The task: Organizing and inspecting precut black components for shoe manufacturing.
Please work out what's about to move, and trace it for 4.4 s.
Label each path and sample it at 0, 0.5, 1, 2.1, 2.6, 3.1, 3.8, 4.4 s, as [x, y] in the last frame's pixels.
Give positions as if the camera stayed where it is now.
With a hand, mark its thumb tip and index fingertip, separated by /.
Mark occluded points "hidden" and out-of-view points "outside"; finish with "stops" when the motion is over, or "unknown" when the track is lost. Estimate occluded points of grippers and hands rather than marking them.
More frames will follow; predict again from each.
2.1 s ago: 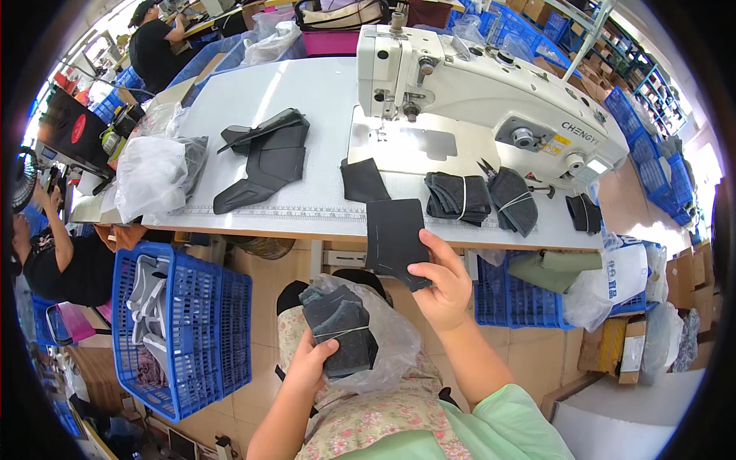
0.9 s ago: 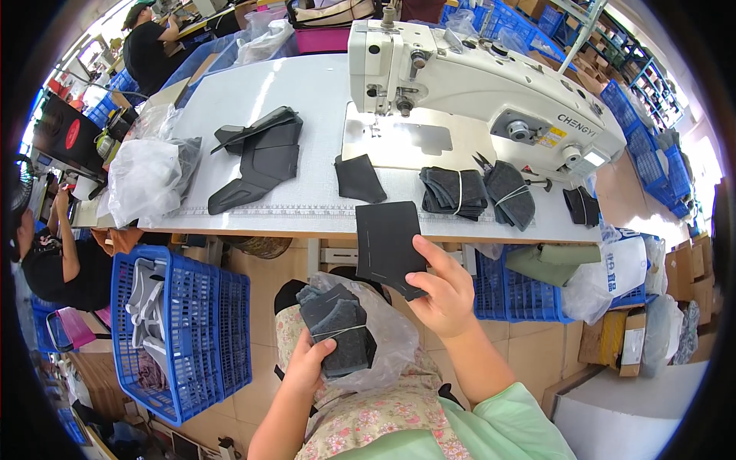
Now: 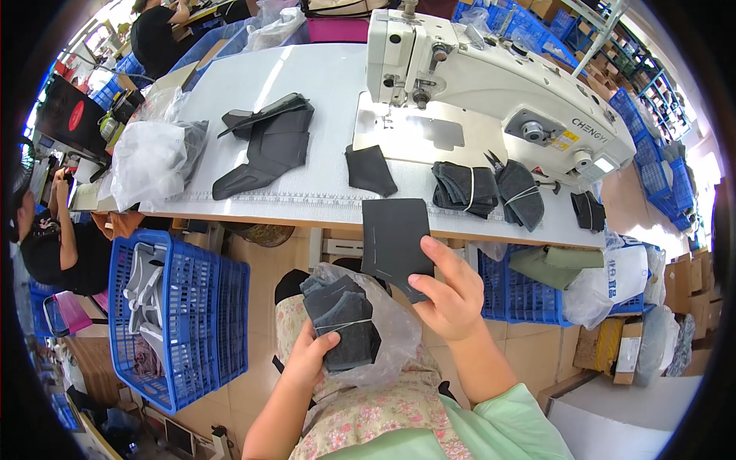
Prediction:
rubber-banded bundle of black shoe pieces: [342, 323] [344, 324] [365, 332] [360, 323] [357, 329] [342, 319] stops
black precut shoe piece: [396, 244] [418, 272] hidden hidden hidden hidden hidden hidden
thin stack of black precut shoe pieces: hidden hidden hidden [374, 331] [387, 305] [389, 269] [405, 280] [409, 291]
left hand: [336, 337]/[333, 309] [342, 340]/[333, 305] [356, 355]/[355, 312] [364, 349]/[348, 304] [369, 353]/[355, 305] [348, 333]/[341, 307] [356, 333]/[345, 305] [353, 337]/[345, 307]
right hand: [415, 288]/[418, 277] [431, 293]/[438, 276] [383, 301]/[380, 292] [388, 328]/[401, 313] [413, 292]/[422, 285] [406, 324]/[404, 308] [415, 329]/[412, 322] [419, 334]/[419, 334]

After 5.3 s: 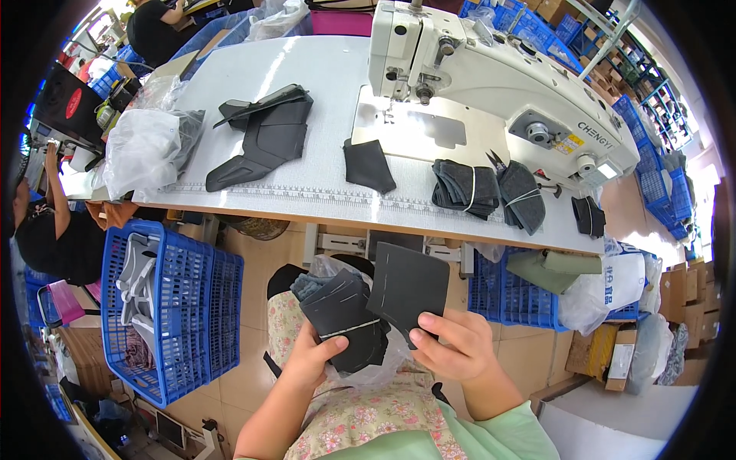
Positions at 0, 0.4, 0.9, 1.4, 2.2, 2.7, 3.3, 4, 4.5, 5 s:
rubber-banded bundle of black shoe pieces: [343, 321] [342, 320] [338, 323] [334, 327] [332, 328] [331, 328] [333, 327] [334, 326] [318, 321] [309, 323]
thin stack of black precut shoe pieces: [409, 287] [414, 283] [411, 283] [400, 289] [403, 287] [408, 294] [413, 296] [413, 293] [367, 327] [357, 351]
right hand: [418, 332]/[420, 338] [422, 330]/[423, 330] [419, 334]/[417, 332] [410, 341]/[410, 342] [411, 344]/[408, 344] [412, 346]/[412, 350] [417, 346]/[417, 353] [417, 346]/[414, 351] [391, 365]/[389, 370] [384, 390]/[375, 390]

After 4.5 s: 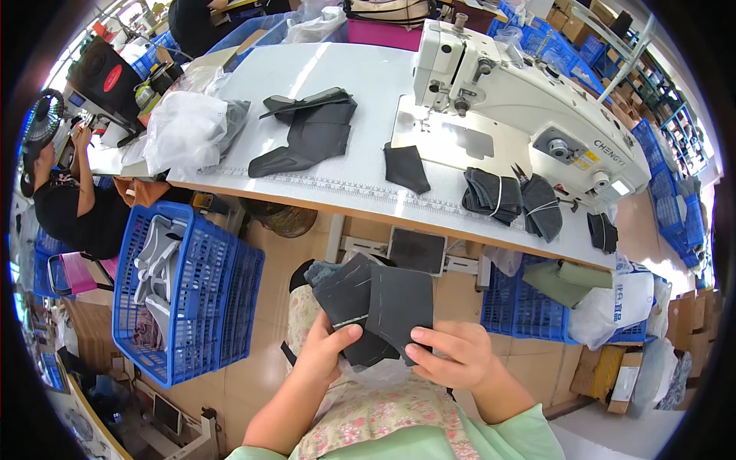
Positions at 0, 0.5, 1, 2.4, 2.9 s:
rubber-banded bundle of black shoe pieces: [350, 306] [343, 304] [356, 308] [340, 304] [328, 309]
thin stack of black precut shoe pieces: [400, 309] [388, 333] [402, 343] [391, 336] [382, 340]
left hand: [358, 328]/[354, 297] [362, 330]/[350, 290] [376, 339]/[350, 294] [368, 335]/[339, 297] [363, 343]/[327, 296]
right hand: [419, 348]/[419, 350] [410, 373]/[404, 368] [393, 336]/[389, 327] [377, 334]/[379, 327] [365, 338]/[368, 328]

